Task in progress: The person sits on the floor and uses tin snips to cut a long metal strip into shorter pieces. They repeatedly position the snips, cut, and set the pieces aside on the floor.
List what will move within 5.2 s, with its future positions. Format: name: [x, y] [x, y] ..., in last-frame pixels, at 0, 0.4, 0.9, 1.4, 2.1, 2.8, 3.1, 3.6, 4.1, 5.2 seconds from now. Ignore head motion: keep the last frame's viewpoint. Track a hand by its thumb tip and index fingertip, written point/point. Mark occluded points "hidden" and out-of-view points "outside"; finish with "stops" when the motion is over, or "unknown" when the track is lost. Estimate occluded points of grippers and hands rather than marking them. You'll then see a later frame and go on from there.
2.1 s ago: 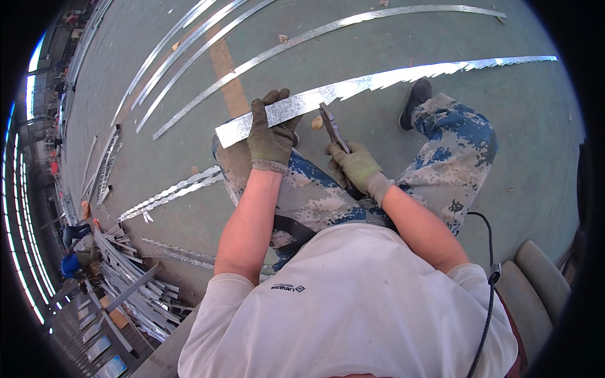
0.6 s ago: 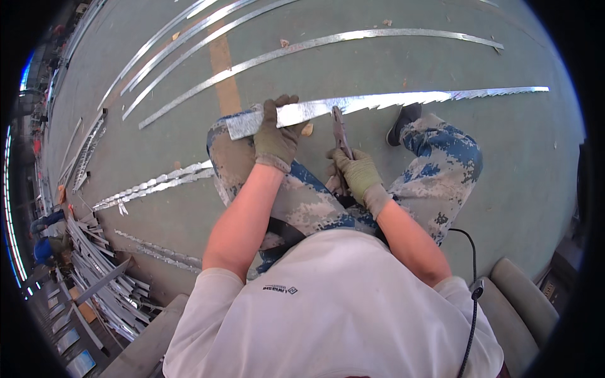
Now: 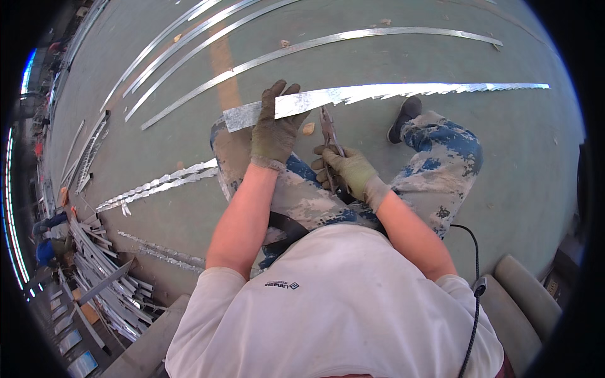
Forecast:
metal pliers (snips): [331, 139] [312, 146] [310, 145] [309, 145] [308, 144] [308, 146] [310, 144] [312, 144] [311, 147] [320, 143]
left hand: [266, 93]/[285, 86] [261, 94]/[289, 85] [263, 96]/[288, 88] [264, 95]/[290, 86] [266, 96]/[290, 89] [268, 98]/[289, 89] [273, 99]/[292, 91] [260, 100]/[280, 91] [239, 106]/[268, 99] [241, 106]/[277, 95]
right hand: [323, 151]/[317, 155] [311, 162]/[306, 161] [307, 161]/[305, 163] [301, 160]/[300, 166] [307, 161]/[296, 168] [303, 161]/[294, 170] [312, 161]/[296, 171] [319, 158]/[298, 169] [315, 160]/[295, 170] [327, 157]/[304, 164]

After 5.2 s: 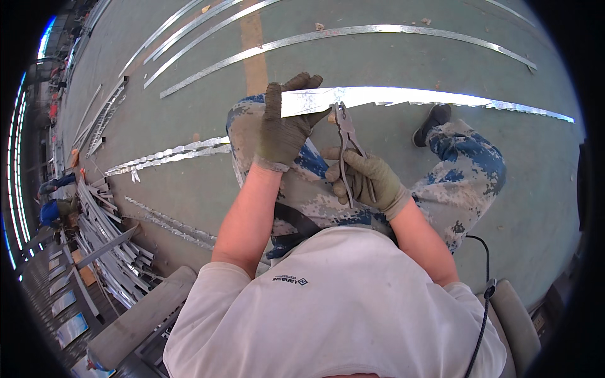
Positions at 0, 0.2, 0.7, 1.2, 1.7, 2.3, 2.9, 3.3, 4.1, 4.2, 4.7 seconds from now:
long shiny metal strip with serrated edge: [416, 95] [416, 97] [412, 96] [409, 95] [413, 94] [414, 94] [410, 97] [411, 99] [408, 105] [409, 105] [407, 99]
metal pliers (snips): [347, 135] [350, 135] [330, 141] [328, 139] [328, 138] [334, 138] [347, 132] [360, 125] [359, 116] [357, 120] [355, 122]
left hand: [269, 85]/[308, 79] [259, 86]/[307, 78] [260, 81]/[308, 74] [260, 83]/[307, 74] [259, 82]/[303, 73] [266, 82]/[303, 75] [272, 77]/[309, 73] [280, 73]/[316, 71] [289, 67]/[323, 67] stops
right hand: [352, 151]/[327, 155] [354, 152]/[326, 154] [326, 158]/[319, 160] [321, 151]/[316, 159] [328, 152]/[312, 165] [332, 155]/[324, 160] [347, 153]/[355, 139] [371, 156]/[378, 124] [371, 149]/[383, 116] [364, 149]/[377, 122] [352, 152]/[355, 138]

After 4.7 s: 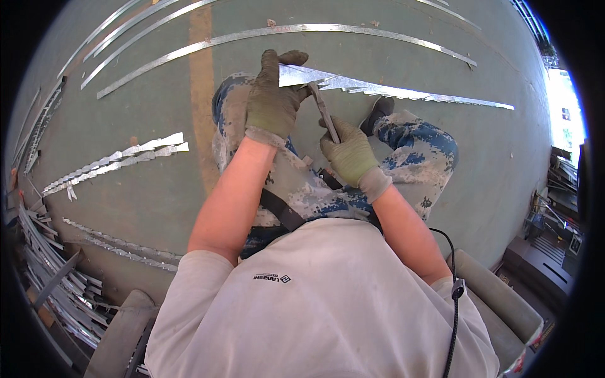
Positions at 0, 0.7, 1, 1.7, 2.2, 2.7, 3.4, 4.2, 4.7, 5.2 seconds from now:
long shiny metal strip with serrated edge: [385, 91] [387, 91] [417, 95] [412, 90] [360, 92] [354, 92] [370, 92] [376, 69] [393, 76] [420, 87]
metal pliers (snips): [324, 112] [306, 117] [307, 124] [359, 126] [383, 126] [378, 126] [376, 126] [372, 129] [370, 132] [372, 124]
left hand: [269, 52]/[299, 56] [243, 61]/[279, 59] [236, 56]/[266, 53] [225, 47]/[249, 45] [238, 79]/[254, 82] [244, 83]/[249, 89] [234, 81]/[246, 79] [200, 45]/[214, 44] [197, 57]/[203, 70] [159, 55]/[168, 48]
right hand: [324, 142]/[323, 128] [302, 139]/[312, 114] [305, 141]/[309, 127] [350, 142]/[341, 147] [383, 133]/[372, 130] [378, 131]/[368, 129] [374, 134]/[366, 131] [366, 135]/[361, 133] [360, 136]/[358, 135] [366, 131]/[359, 126]

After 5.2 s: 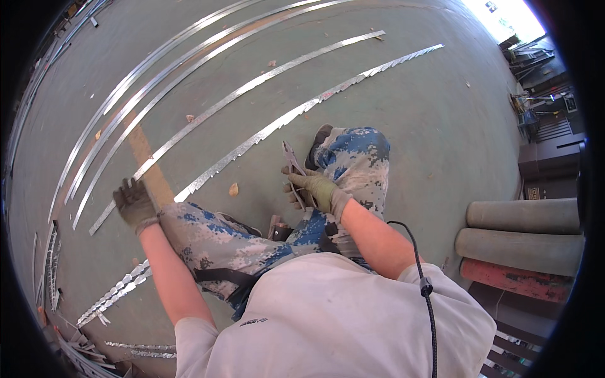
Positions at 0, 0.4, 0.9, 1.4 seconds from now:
metal pliers (snips): [294, 165] [297, 160] [366, 87] hidden
left hand: [114, 194]/[119, 184] [194, 256]/[198, 250] [200, 268]/[204, 264] [54, 226]/[52, 207]
right hand: [290, 175]/[285, 173] [292, 168]/[287, 165] [373, 104]/[362, 98] unknown

